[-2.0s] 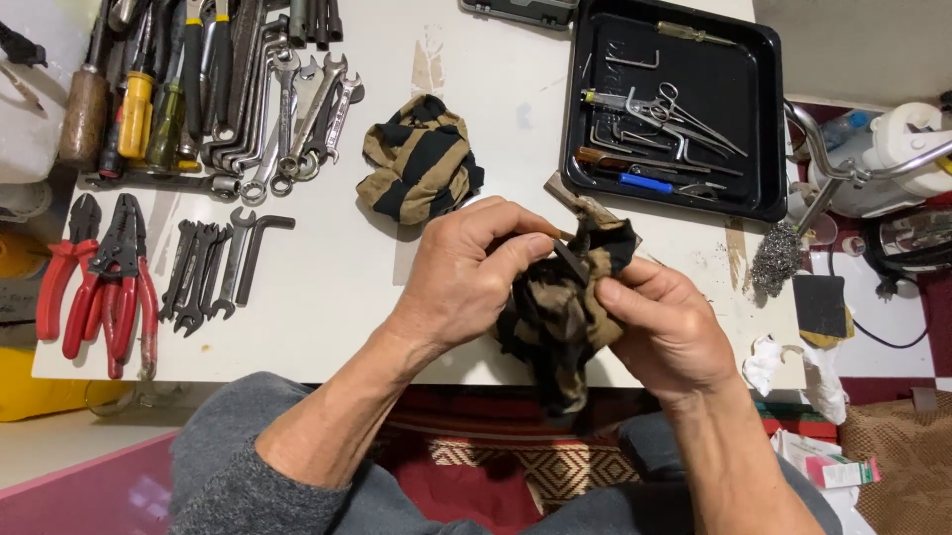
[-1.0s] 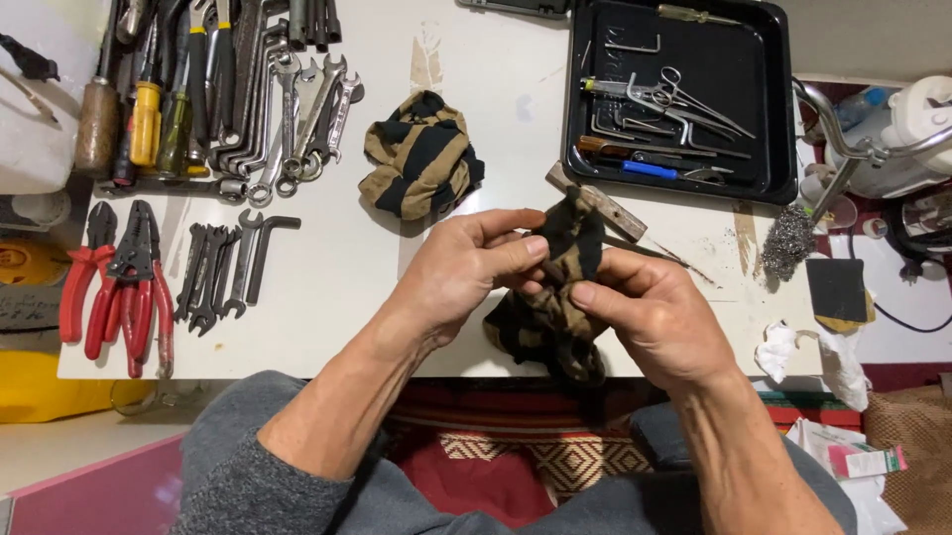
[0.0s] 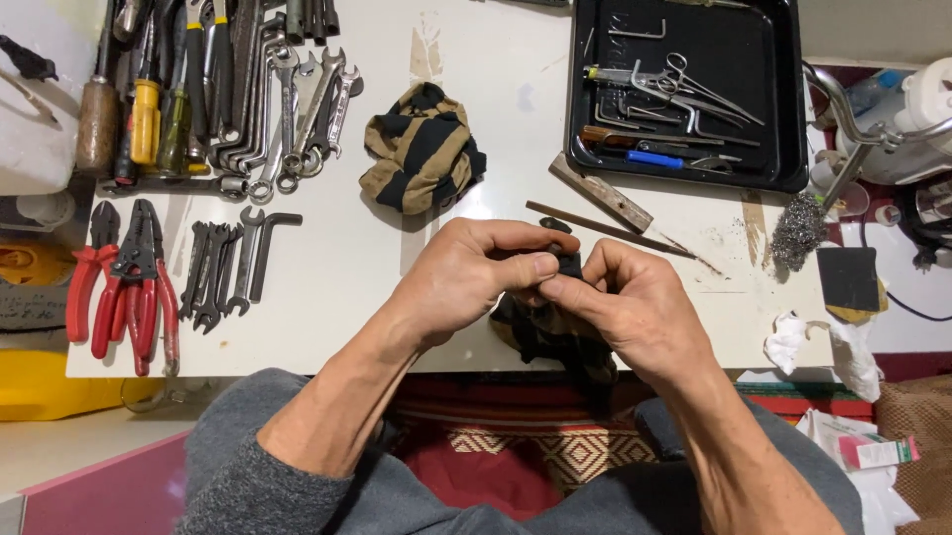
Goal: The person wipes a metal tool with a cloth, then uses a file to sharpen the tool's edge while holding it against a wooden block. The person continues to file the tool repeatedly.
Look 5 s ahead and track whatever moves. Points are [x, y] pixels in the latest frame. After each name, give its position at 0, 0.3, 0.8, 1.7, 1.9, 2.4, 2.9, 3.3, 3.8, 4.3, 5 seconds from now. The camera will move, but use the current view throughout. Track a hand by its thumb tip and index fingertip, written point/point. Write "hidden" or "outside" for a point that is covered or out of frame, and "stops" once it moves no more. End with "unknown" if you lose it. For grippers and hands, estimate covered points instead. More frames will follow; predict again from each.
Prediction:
thick dark hex key: hidden hidden [556, 230] [554, 248] [550, 262] [540, 261] [540, 259] [538, 260] [544, 225] [517, 231] [578, 245]
dirty black and tan striped rag: [556, 315] [567, 303] [597, 274] [572, 301] [557, 312] [542, 312] [554, 311] [548, 318] [560, 309] [584, 290] [602, 271]
left hand: [548, 264]/[561, 240] [557, 251]/[566, 225] [505, 201]/[518, 176] [527, 230]/[535, 241] [539, 245]/[536, 247] [523, 249]/[523, 257] [521, 251]/[523, 256] [525, 254]/[527, 256] [517, 189]/[544, 226] [505, 190]/[523, 212] [559, 266]/[573, 279]
right hand: [551, 287]/[579, 303] [573, 276]/[583, 278] [660, 239]/[644, 238] [588, 271]/[595, 234] [551, 294]/[548, 273] [540, 275]/[562, 277] [569, 283]/[556, 288] [545, 276]/[543, 287] [582, 250]/[578, 274] [644, 217]/[630, 200] [617, 227]/[629, 192]

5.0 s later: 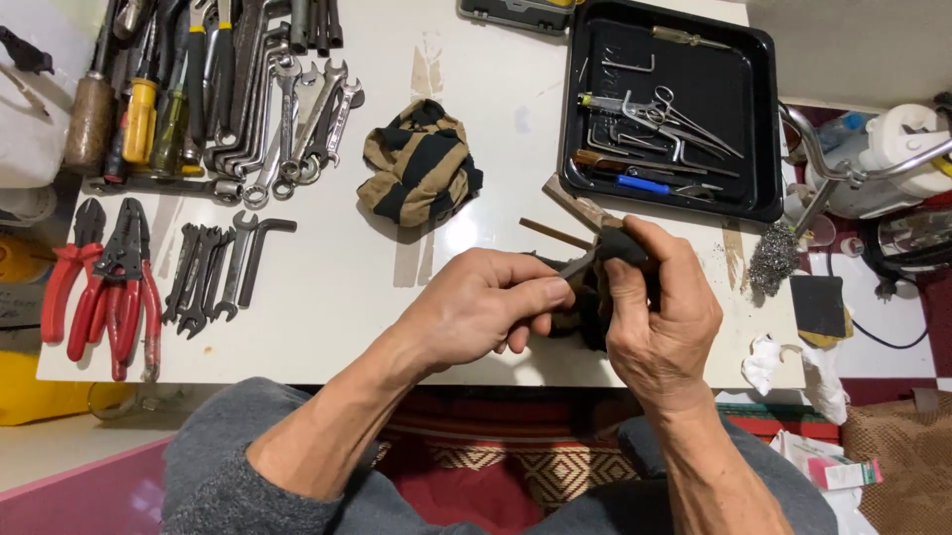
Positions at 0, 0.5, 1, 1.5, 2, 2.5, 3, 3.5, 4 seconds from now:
thick dark hex key: [574, 267] [568, 257] [569, 260] [555, 238] [566, 240] [574, 252] [582, 263] [590, 274] [584, 240]
dirty black and tan striped rag: [598, 294] [579, 321] [561, 328] [588, 308] [570, 333] [586, 275] [614, 273] [632, 264] [649, 224]
left hand: [556, 287]/[567, 299] [546, 268]/[562, 271] [554, 273]/[571, 287] [535, 259]/[547, 273] [538, 258]/[558, 271] [558, 271]/[554, 300] [576, 271]/[579, 280] [590, 294]/[591, 271] [567, 260]/[592, 272]
right hand: [614, 252]/[627, 219] [628, 244]/[605, 266] [606, 226]/[591, 244] [690, 209]/[665, 228] [569, 314]/[568, 285] [606, 261]/[596, 218] [622, 257]/[625, 235] [651, 246]/[654, 230] [675, 259]/[668, 195]

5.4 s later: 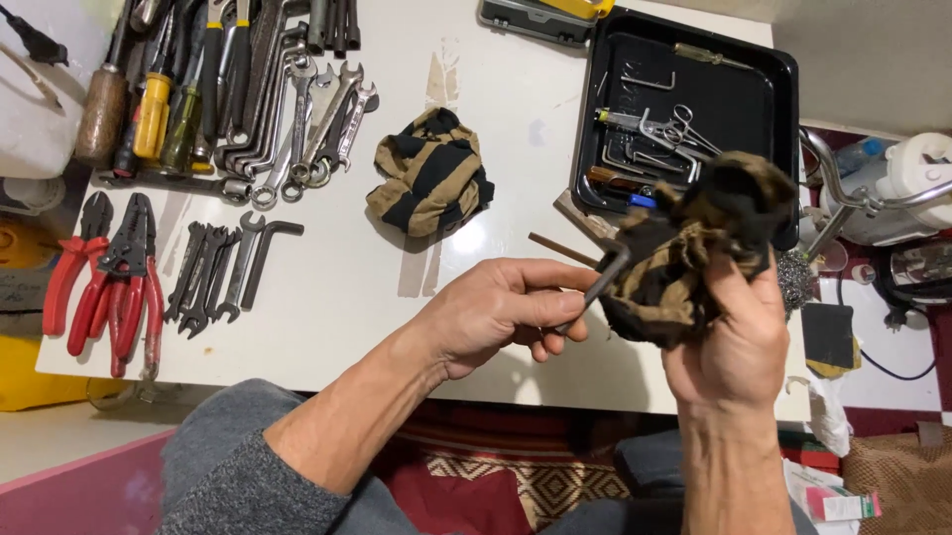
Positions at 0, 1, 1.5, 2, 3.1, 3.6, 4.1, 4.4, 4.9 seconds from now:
thick dark hex key: [598, 287] [598, 317] [581, 295] [543, 268] [234, 232] [231, 230] [237, 232] [244, 226] [224, 251]
dirty black and tan striped rag: [692, 250] [647, 298] [630, 295] [646, 283] hidden hidden hidden [544, 298] [533, 295]
left hand: [575, 302]/[604, 285] [572, 313]/[602, 301] [562, 295]/[588, 299] [518, 292]/[538, 302] [223, 264]/[220, 261] [220, 270]/[212, 266] [214, 261]/[202, 261] [257, 249]/[222, 252] [477, 241]/[463, 239]
right hand: [718, 245]/[716, 202] [654, 295]/[675, 238] [636, 294]/[661, 255] [660, 297]/[652, 262] unknown

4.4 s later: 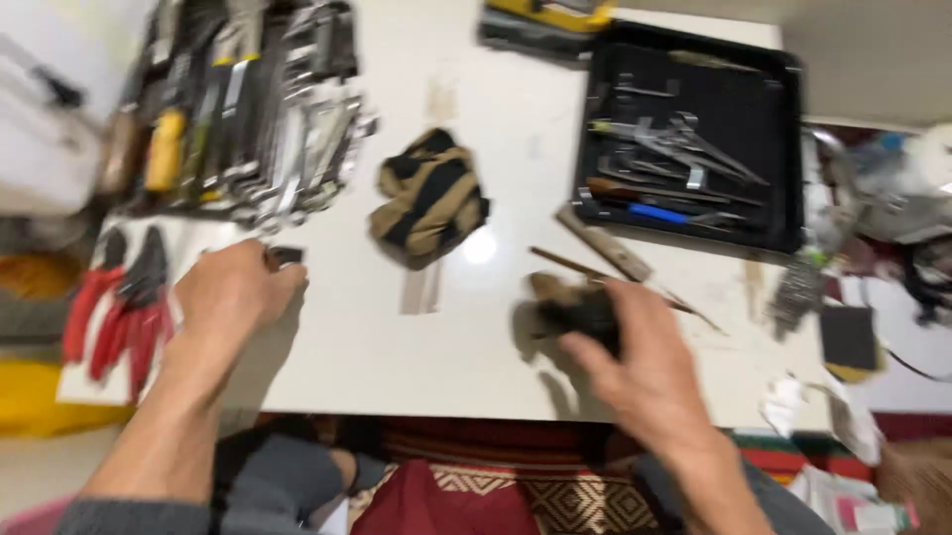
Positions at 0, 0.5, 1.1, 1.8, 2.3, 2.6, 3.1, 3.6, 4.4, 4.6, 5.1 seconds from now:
thick dark hex key: [283, 256] [263, 279] stops
slender dark hex key: [761, 199] [761, 199] [761, 199] [761, 199] [774, 186] [800, 166] [619, 229] [480, 293] [478, 292] [481, 290] [466, 289]
rusty metal file: [602, 275] [602, 275] [602, 275] [602, 275] [602, 275] [602, 275] [602, 275] [576, 273] [616, 281] [622, 280] [601, 278]
left hand: [292, 277]/[263, 281] [494, 260]/[482, 258] [671, 198]/[674, 196] [699, 188]/[700, 192] [705, 193]/[707, 186] [728, 176]/[727, 192] [564, 237]/[577, 250] [464, 296]/[475, 306] [477, 290]/[494, 302] [478, 291]/[495, 303] [465, 292]/[481, 301]
right hand: [576, 345]/[606, 290] [553, 385]/[558, 328] [569, 396]/[572, 337] [572, 397]/[561, 364] [569, 401]/[555, 368] [560, 412]/[558, 362] [589, 382]/[584, 337] [603, 316]/[611, 296] [653, 283]/[659, 277] [671, 289]/[665, 284] [636, 272]/[652, 258]

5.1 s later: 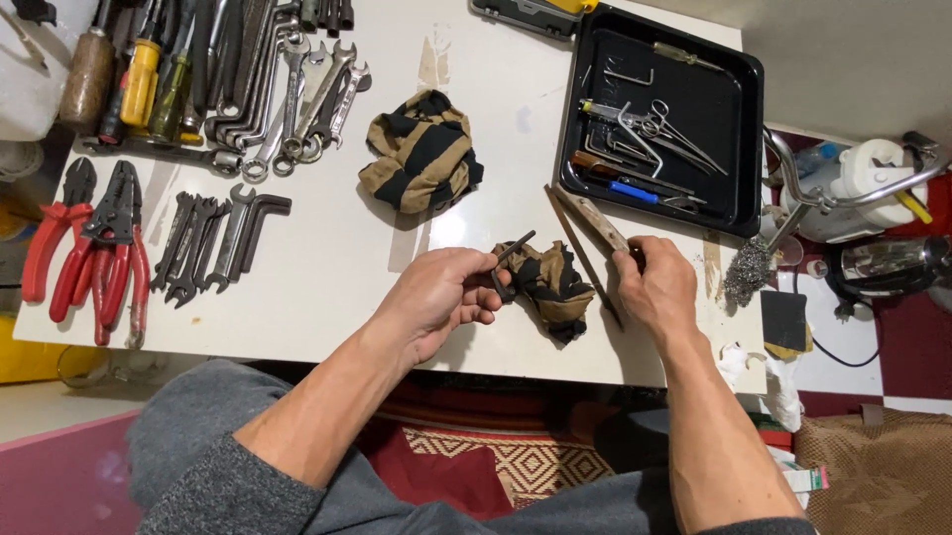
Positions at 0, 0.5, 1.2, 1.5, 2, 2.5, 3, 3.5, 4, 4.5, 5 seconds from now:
dirty black and tan striped rag: [549, 288] [549, 288] [530, 284] [502, 209] [473, 210] stops
slender dark hex key: [509, 251] [514, 257] [522, 240] [524, 215] [524, 240] [530, 237] [539, 250] [552, 248] [544, 265] [551, 289] [556, 293]
rusty metal file: [585, 259] [585, 259] [585, 259] [585, 259] [548, 271] [555, 289] [571, 308] [615, 285] [599, 252] [593, 317] [554, 344]
wooden block with two holes: [595, 223] [552, 234] [572, 230] stops
left hand: [489, 257]/[500, 268] [499, 259]/[507, 270] [504, 249]/[510, 262] [500, 231]/[507, 242] [508, 247]/[513, 264] [527, 250]/[525, 264] [527, 263]/[527, 270] [534, 263]/[531, 264] [531, 286]/[529, 281] [537, 306]/[535, 303] [529, 302]/[539, 305]
right hand: [619, 254]/[631, 244] [583, 271]/[592, 258] [518, 316]/[539, 266] [505, 270]/[528, 233] [557, 283]/[563, 276] [580, 299]/[578, 294] [608, 324]/[596, 319] [598, 288]/[616, 263] [600, 273]/[607, 252] [603, 350]/[607, 317] [565, 381]/[565, 351]

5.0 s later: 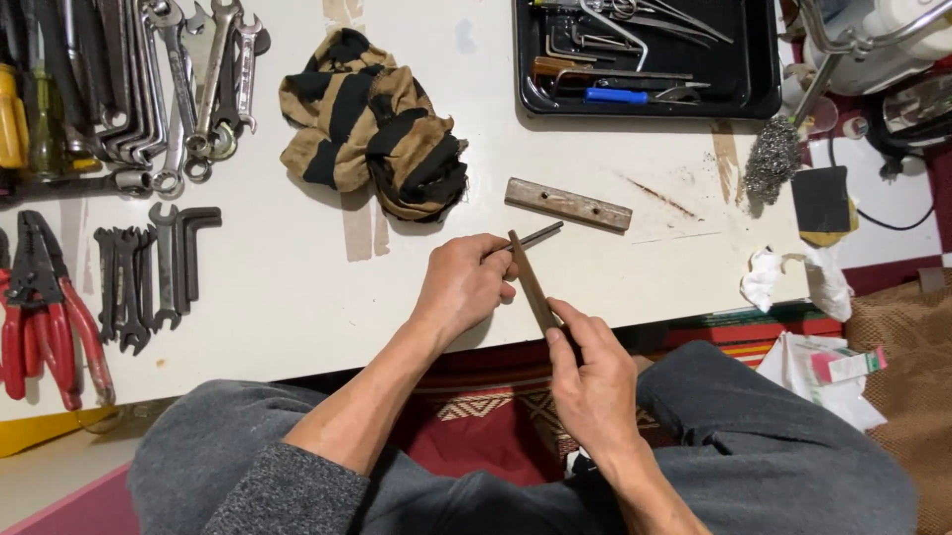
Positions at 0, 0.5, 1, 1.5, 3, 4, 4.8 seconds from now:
rusty metal file: [537, 297] [569, 262] [557, 267] [562, 250] [577, 247] [579, 252] [557, 269]
left hand: [501, 258]/[515, 256] [513, 247]/[524, 240] [513, 246]/[521, 239] [513, 245]/[520, 235] [511, 247]/[520, 237] [512, 247]/[519, 240] [511, 250]/[507, 235]
right hand: [555, 336]/[550, 302] [581, 305]/[581, 271] [570, 306]/[569, 277] [572, 291]/[570, 262] [582, 288]/[583, 261] [584, 294]/[584, 267] [569, 310]/[569, 278]

